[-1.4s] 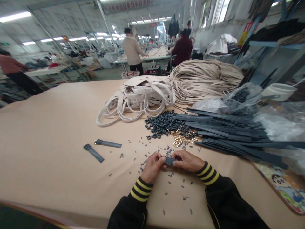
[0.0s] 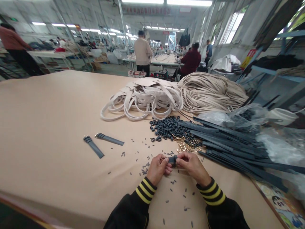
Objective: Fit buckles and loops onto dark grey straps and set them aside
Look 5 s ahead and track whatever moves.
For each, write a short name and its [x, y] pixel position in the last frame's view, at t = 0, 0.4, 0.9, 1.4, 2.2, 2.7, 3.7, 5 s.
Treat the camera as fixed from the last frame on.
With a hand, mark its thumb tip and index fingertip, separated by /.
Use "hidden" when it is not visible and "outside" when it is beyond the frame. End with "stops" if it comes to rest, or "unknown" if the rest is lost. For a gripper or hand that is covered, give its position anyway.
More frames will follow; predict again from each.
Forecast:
dark grey strap with gold buckle: [173, 160] [176, 160] [175, 160] [180, 160] [179, 168] [179, 170] [179, 170] hidden
left hand: [170, 158]/[168, 161] [170, 158]/[167, 162] [170, 159]/[168, 163] [170, 159]/[170, 166] [174, 164]/[170, 167] [176, 168]/[172, 169] [177, 166]/[174, 170] unknown
right hand: [176, 159]/[177, 160] [175, 161]/[176, 164] [173, 163]/[173, 158] [170, 164]/[169, 163] [180, 170]/[182, 178] [180, 171]/[184, 178] [177, 170]/[182, 178] [212, 153]/[210, 151]

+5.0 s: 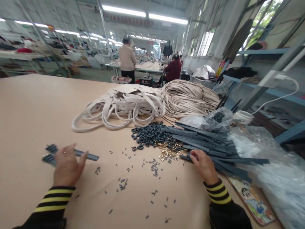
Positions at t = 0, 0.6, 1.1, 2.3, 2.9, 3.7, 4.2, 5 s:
dark grey strap: [190, 159] [192, 161] [156, 173] [155, 176] [155, 173] [156, 175] [159, 168] [155, 169]
small dark grey loop: hidden hidden hidden hidden hidden hidden [134, 152] [148, 165]
right hand: [191, 156]/[190, 155] [197, 159]/[196, 158] [156, 176]/[154, 168] [154, 176]/[152, 179] [157, 175]/[153, 171] [152, 176]/[153, 177] [156, 169]/[157, 172] [155, 170]/[156, 176]

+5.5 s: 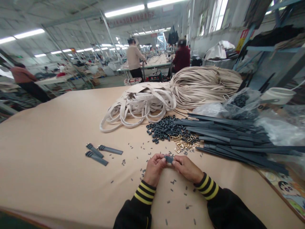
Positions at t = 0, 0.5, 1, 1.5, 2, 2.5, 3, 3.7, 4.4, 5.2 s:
dark grey strap: [172, 161] [173, 165] [174, 166] [172, 163] [170, 163] [185, 147] [186, 147] [180, 155] [181, 156] [177, 162]
gold metal buckle: hidden hidden hidden hidden hidden [178, 145] [180, 146] [173, 157] [173, 159] [165, 154]
small dark grey loop: [167, 159] [170, 163] [173, 165] [171, 162] hidden hidden hidden hidden hidden hidden
left hand: [166, 159]/[164, 158] [170, 163]/[167, 162] [172, 165]/[169, 165] [169, 160]/[167, 160] [167, 157]/[167, 162] [180, 152]/[183, 151] [176, 146]/[179, 147] [175, 153]/[174, 156] [172, 157]/[171, 158] [166, 153]/[165, 153]
right hand: [173, 162]/[177, 168] [177, 166]/[181, 170] [178, 167]/[183, 171] [172, 161]/[175, 168] [172, 163]/[172, 167] [187, 148]/[186, 148] [186, 149]/[185, 151] [175, 159]/[174, 163] stops

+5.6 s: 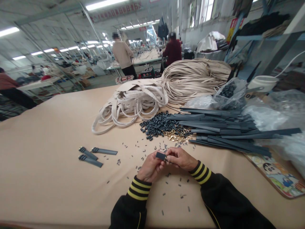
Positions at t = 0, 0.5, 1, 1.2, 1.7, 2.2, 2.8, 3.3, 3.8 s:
dark grey strap: [165, 158] [163, 156] [162, 158] [162, 158] [162, 160] [163, 161] [168, 166] [167, 163] [169, 161]
left hand: [165, 156]/[163, 156] [165, 157]/[164, 157] [162, 156]/[162, 159] [166, 158]/[164, 160] [164, 159]/[163, 161] [165, 159]/[164, 162] [165, 162]/[165, 160] [164, 159]/[160, 162] [163, 157]/[162, 161]
right hand: [166, 158]/[167, 159] [166, 158]/[166, 159] [165, 159]/[167, 160] [165, 159]/[167, 159] [165, 161]/[168, 159] [165, 160]/[168, 160] [165, 163]/[167, 162] [169, 162]/[171, 164] [159, 148]/[161, 151]

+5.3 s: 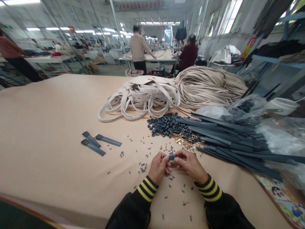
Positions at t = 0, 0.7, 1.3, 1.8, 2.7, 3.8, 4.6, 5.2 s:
dark grey strap with gold buckle: [91, 139] [91, 139] [91, 139] [91, 139] [91, 139] [91, 139] [92, 147] [104, 153]
dark grey strap with gold buckle: [93, 148] [93, 148] [93, 148] [93, 148] [93, 148] [93, 148] [94, 155] [101, 158]
dark grey strap: [173, 158] [178, 158] [178, 160] [177, 166] [178, 170] hidden hidden [106, 138]
gold metal buckle: [168, 158] [166, 160] [165, 162] [166, 164] [168, 168] hidden hidden [103, 136]
small dark grey loop: [174, 156] [171, 160] [173, 161] [175, 166] [177, 170] hidden hidden hidden
left hand: [170, 155]/[167, 159] [168, 155]/[168, 163] [174, 161]/[171, 163] [174, 162]/[171, 165] [173, 169]/[175, 169] [172, 170]/[173, 170] [87, 133]/[90, 132] [94, 135]/[97, 136]
right hand: [174, 159]/[175, 157] [170, 162]/[171, 162] [184, 161]/[182, 156] [180, 169]/[183, 175] [176, 169]/[185, 176] unknown

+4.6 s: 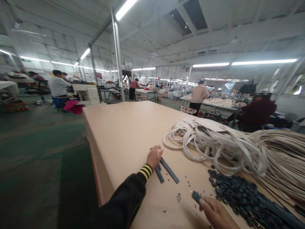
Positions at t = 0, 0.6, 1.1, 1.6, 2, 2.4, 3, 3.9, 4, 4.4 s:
dark grey strap with gold buckle: [158, 164] [162, 176] [164, 168] stops
dark grey strap with gold buckle: [158, 173] [159, 180] [161, 172] stops
dark grey strap: hidden [167, 162] [173, 162] [173, 166] stops

